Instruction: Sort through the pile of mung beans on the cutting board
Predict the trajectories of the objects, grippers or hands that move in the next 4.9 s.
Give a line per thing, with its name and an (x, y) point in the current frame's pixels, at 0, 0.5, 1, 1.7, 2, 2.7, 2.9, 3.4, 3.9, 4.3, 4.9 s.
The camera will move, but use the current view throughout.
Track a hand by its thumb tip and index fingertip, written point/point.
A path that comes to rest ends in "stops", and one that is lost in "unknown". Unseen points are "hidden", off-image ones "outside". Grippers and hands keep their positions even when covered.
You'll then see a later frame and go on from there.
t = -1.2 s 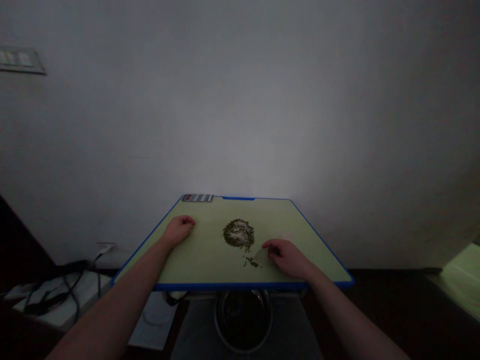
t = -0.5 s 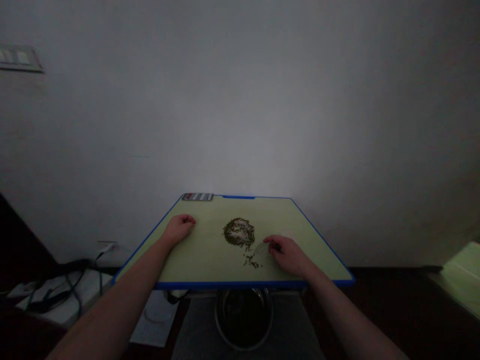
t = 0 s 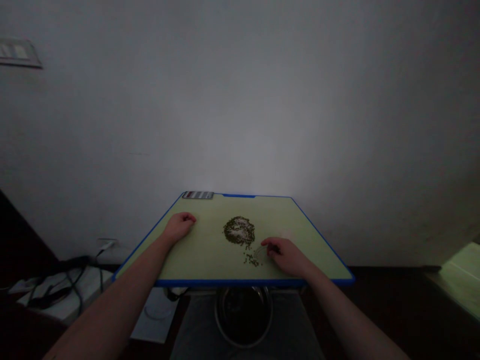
clear plastic scraper: (260, 253) (261, 249) (264, 246) (262, 249) (278, 247) (267, 247) (278, 241) (272, 210) (263, 193) (247, 205) (261, 214)
right hand: (272, 251)/(262, 245) (273, 248)/(264, 242) (273, 245)/(265, 239) (270, 249)/(262, 241) (286, 247)/(280, 239) (276, 248)/(270, 239) (285, 243)/(280, 234) (279, 211)/(275, 205) (264, 192)/(266, 191) (253, 204)/(249, 201) (268, 217)/(265, 210)

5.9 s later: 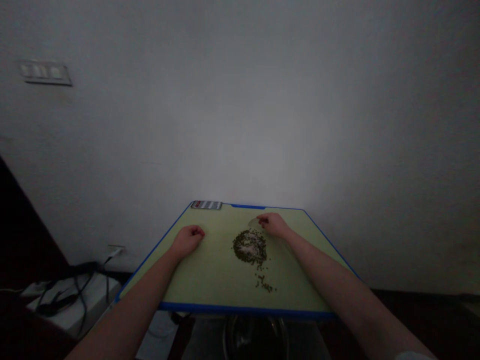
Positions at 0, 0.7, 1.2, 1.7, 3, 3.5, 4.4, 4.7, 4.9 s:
clear plastic scraper: (255, 224) (285, 250) (277, 263) (267, 277) (245, 281) (260, 292) (249, 296) (267, 296) (275, 273)
small cluster of mung beans: (265, 284) (265, 284) (265, 284) (263, 285) (251, 297) (258, 304) hidden hidden hidden
right hand: (263, 224)/(256, 218) (295, 253)/(288, 245) (285, 262)/(278, 254) (281, 275)/(271, 266) (256, 272)/(243, 270) (269, 284)/(257, 280) (260, 287)/(247, 281) (282, 292)/(269, 281) (289, 276)/(279, 263)

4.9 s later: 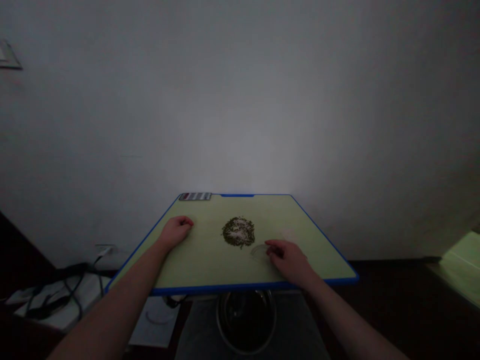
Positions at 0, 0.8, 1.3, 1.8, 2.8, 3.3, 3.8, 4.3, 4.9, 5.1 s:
clear plastic scraper: (260, 252) (252, 241) (252, 245) (252, 242) (238, 249) (238, 255) (220, 273) (245, 271) (251, 275) (262, 263)
right hand: (273, 254)/(265, 243) (260, 242)/(252, 235) (263, 247)/(253, 239) (262, 243)/(254, 237) (248, 243)/(239, 239) (251, 252)/(240, 247) (224, 263)/(211, 264) (256, 267)/(245, 259) (262, 272)/(251, 264) (273, 265)/(266, 252)

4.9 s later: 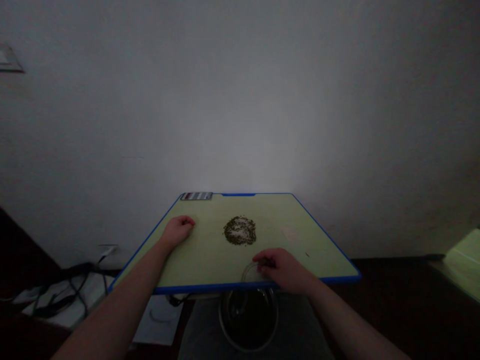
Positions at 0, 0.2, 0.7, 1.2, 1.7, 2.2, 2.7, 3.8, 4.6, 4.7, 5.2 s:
clear plastic scraper: (253, 273) (263, 261) (267, 236) (268, 235) (263, 239) (270, 238) (279, 236) (266, 244) (260, 242) stops
right hand: (263, 271)/(253, 263) (274, 264)/(267, 250) (274, 237)/(273, 233) (272, 236)/(269, 229) (269, 241)/(265, 234) (277, 239)/(273, 230) (283, 237)/(280, 228) (270, 240)/(266, 232) (268, 242)/(261, 235) stops

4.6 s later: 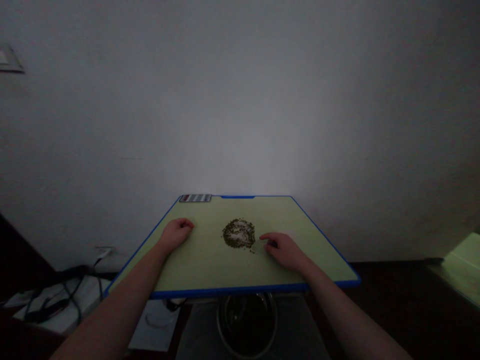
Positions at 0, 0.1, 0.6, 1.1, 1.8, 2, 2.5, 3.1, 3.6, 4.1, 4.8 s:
clear plastic scraper: (259, 246) (260, 249) (259, 249) (259, 249) (264, 247) (265, 247) (261, 247) (270, 247) (269, 244) (259, 243) (258, 246)
right hand: (268, 246)/(260, 238) (269, 248)/(261, 241) (268, 249)/(260, 241) (267, 249)/(260, 242) (271, 248)/(265, 241) (273, 247)/(269, 239) (269, 248)/(263, 239) (275, 244)/(271, 236) (276, 241)/(271, 234) (267, 243)/(259, 237) (266, 247)/(260, 240)

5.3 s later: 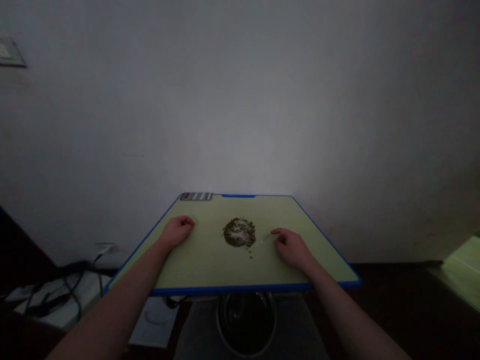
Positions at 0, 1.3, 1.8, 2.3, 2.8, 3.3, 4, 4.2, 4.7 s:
clear plastic scraper: (270, 240) (255, 242) (251, 245) (246, 257) (249, 270) (242, 261) (236, 274) (243, 277) (266, 247)
right hand: (277, 240)/(272, 233) (263, 244)/(257, 238) (258, 245)/(251, 238) (253, 255)/(243, 249) (257, 268)/(248, 262) (255, 261)/(242, 255) (245, 269)/(230, 265) (252, 273)/(238, 268) (274, 250)/(269, 241)

